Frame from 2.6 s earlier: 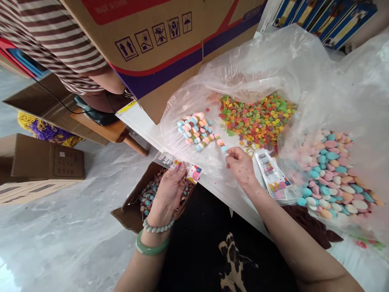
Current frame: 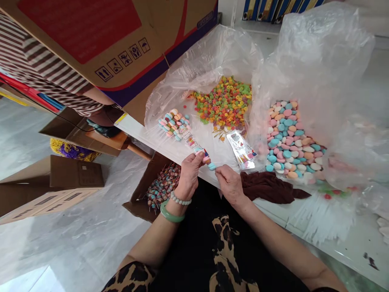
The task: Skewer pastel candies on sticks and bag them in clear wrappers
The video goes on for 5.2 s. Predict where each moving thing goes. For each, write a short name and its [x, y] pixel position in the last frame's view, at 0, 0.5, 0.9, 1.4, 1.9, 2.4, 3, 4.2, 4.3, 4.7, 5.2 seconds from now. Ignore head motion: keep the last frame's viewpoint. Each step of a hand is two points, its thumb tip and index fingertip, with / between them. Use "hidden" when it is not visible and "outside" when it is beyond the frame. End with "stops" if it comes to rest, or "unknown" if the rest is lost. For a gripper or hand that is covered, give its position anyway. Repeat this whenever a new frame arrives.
left hand: [205, 151]/[206, 156] [193, 145]/[196, 144] [191, 145]/[193, 147] [195, 148]/[200, 154] [200, 151]/[203, 160] [197, 147]/[201, 148] [203, 152]/[208, 160] [193, 145]/[199, 148] [192, 145]/[198, 148] [192, 146]/[197, 149] [195, 147]/[201, 150]
right hand: [217, 173]/[216, 177] [217, 173]/[218, 176] [219, 171]/[221, 175] [224, 172]/[221, 176] [222, 174]/[218, 178] [218, 174]/[218, 177] [218, 175]/[220, 175] [221, 174]/[224, 174] [222, 174]/[224, 174] [219, 176]/[220, 176] [221, 174]/[217, 178]

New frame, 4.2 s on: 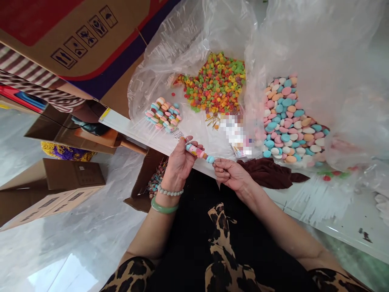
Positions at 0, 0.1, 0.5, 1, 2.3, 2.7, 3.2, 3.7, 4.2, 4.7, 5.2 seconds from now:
pastel candy skewer with gummies: [201, 154] [202, 154] [200, 155] [201, 153] [197, 153] [195, 153] [196, 152] [201, 141] [194, 125] [186, 116] [192, 128]
clear printed candy wrapper: [187, 144] [185, 143] [185, 143] [189, 145] [194, 150] [193, 151] [193, 150] [201, 141] [194, 125] [186, 116] [192, 128]
left hand: [183, 136]/[190, 139] [182, 137]/[189, 139] [182, 137]/[188, 140] [185, 138]/[193, 141] [188, 142]/[191, 145] [183, 141]/[185, 142] [183, 140]/[185, 143] [211, 144]/[206, 141] [216, 139]/[209, 139] [201, 120]/[205, 125] [203, 136]/[209, 143]
right hand: [215, 165]/[219, 165] [216, 165]/[219, 165] [213, 167]/[215, 167] [216, 165]/[212, 169] [212, 166]/[208, 163] [213, 167]/[203, 160] [212, 166]/[204, 158] [219, 160]/[217, 161] [215, 142]/[208, 134] [203, 136]/[203, 132] [204, 141]/[212, 152]

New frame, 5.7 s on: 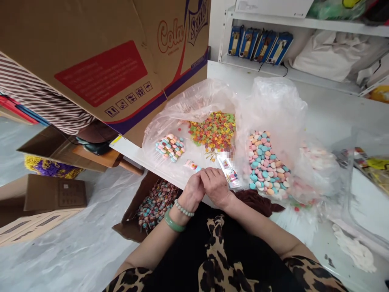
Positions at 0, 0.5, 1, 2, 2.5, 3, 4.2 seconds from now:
pastel candy skewer with gummies: [193, 166] [197, 171] [204, 163] [197, 161] [196, 163] [203, 163] [202, 160]
clear printed candy wrapper: [193, 166] [197, 171] [204, 163] [197, 161] [196, 163] [203, 163] [202, 160]
gold twist tie: hidden hidden hidden hidden [216, 158] [208, 166] [198, 167]
left hand: [206, 170]/[205, 171] [211, 178]/[211, 180] [199, 173]/[198, 179] [196, 170]/[194, 174] [195, 171]/[194, 174] [202, 171]/[201, 175] [200, 168]/[199, 174]
right hand: [204, 176]/[200, 175] [210, 178]/[211, 177] [212, 157]/[209, 161] [216, 158]/[213, 158] [219, 161]/[218, 159] [211, 163]/[211, 164] [201, 170]/[205, 170]

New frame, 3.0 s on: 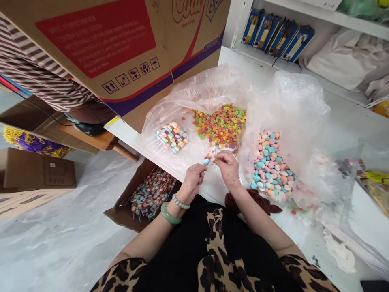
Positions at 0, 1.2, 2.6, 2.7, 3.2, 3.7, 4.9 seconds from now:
pastel candy skewer with gummies: [208, 158] [207, 154] [216, 208] [213, 204] [199, 187] [187, 194] hidden
clear printed candy wrapper: [208, 158] [207, 154] [216, 208] [213, 204] [199, 187] [187, 194] hidden
gold twist tie: [213, 161] [202, 162] hidden hidden hidden hidden hidden
left hand: [206, 166]/[204, 170] [205, 163]/[203, 169] [208, 186]/[205, 188] [208, 174]/[209, 179] [203, 171]/[212, 186] [184, 198]/[186, 198] [209, 169]/[211, 166]
right hand: [217, 159]/[216, 160] [205, 165]/[209, 165] [210, 188]/[209, 191] [213, 177]/[212, 183] [205, 175]/[209, 181] [192, 195]/[194, 198] [208, 161]/[208, 165]

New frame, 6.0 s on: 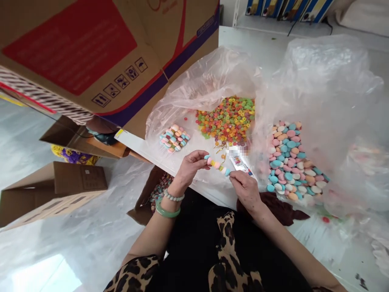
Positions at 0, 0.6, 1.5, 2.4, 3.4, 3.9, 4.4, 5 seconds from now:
pastel candy skewer with yellow center: [217, 165] [210, 173] [246, 153] [258, 150] [227, 157] [226, 152] [228, 149] [218, 153]
clear printed candy wrapper: hidden hidden [237, 163] [243, 166] [218, 170] [218, 164] [217, 169] [213, 167]
left hand: [210, 161]/[209, 157] [200, 165]/[203, 163] [209, 166]/[207, 160] [260, 213]/[261, 205] [224, 169]/[220, 168] [221, 163]/[223, 165] [217, 159]/[217, 163] [211, 155]/[212, 158]
right hand: [232, 178]/[229, 181] [223, 185]/[222, 189] [245, 169]/[247, 169] [252, 164]/[258, 172] [226, 171]/[227, 174] [221, 170]/[224, 172] [222, 166]/[227, 169] [216, 169]/[224, 172]

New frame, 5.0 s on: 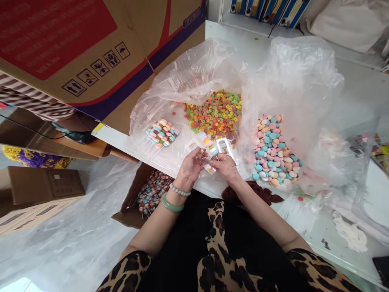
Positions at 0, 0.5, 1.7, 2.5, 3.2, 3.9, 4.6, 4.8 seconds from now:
pastel candy skewer with yellow center: [208, 145] [212, 140] [215, 137] [213, 153] [204, 161] [211, 154] [209, 138] [214, 136]
clear printed candy wrapper: [204, 160] [198, 153] [203, 150] [188, 149] [188, 149] [188, 150] [197, 152] [198, 151]
left hand: [202, 148]/[203, 151] [197, 145]/[196, 149] [206, 150]/[205, 152] [181, 142]/[183, 145] [178, 139]/[181, 144] [184, 144]/[182, 147] [201, 151]/[200, 153] [198, 148]/[196, 151]
right hand: [207, 161]/[215, 164] [206, 159]/[211, 159] [209, 156]/[213, 157] [223, 167]/[224, 175] [216, 170]/[215, 178] [217, 167]/[218, 176] [212, 154]/[208, 156] [216, 151]/[213, 152]

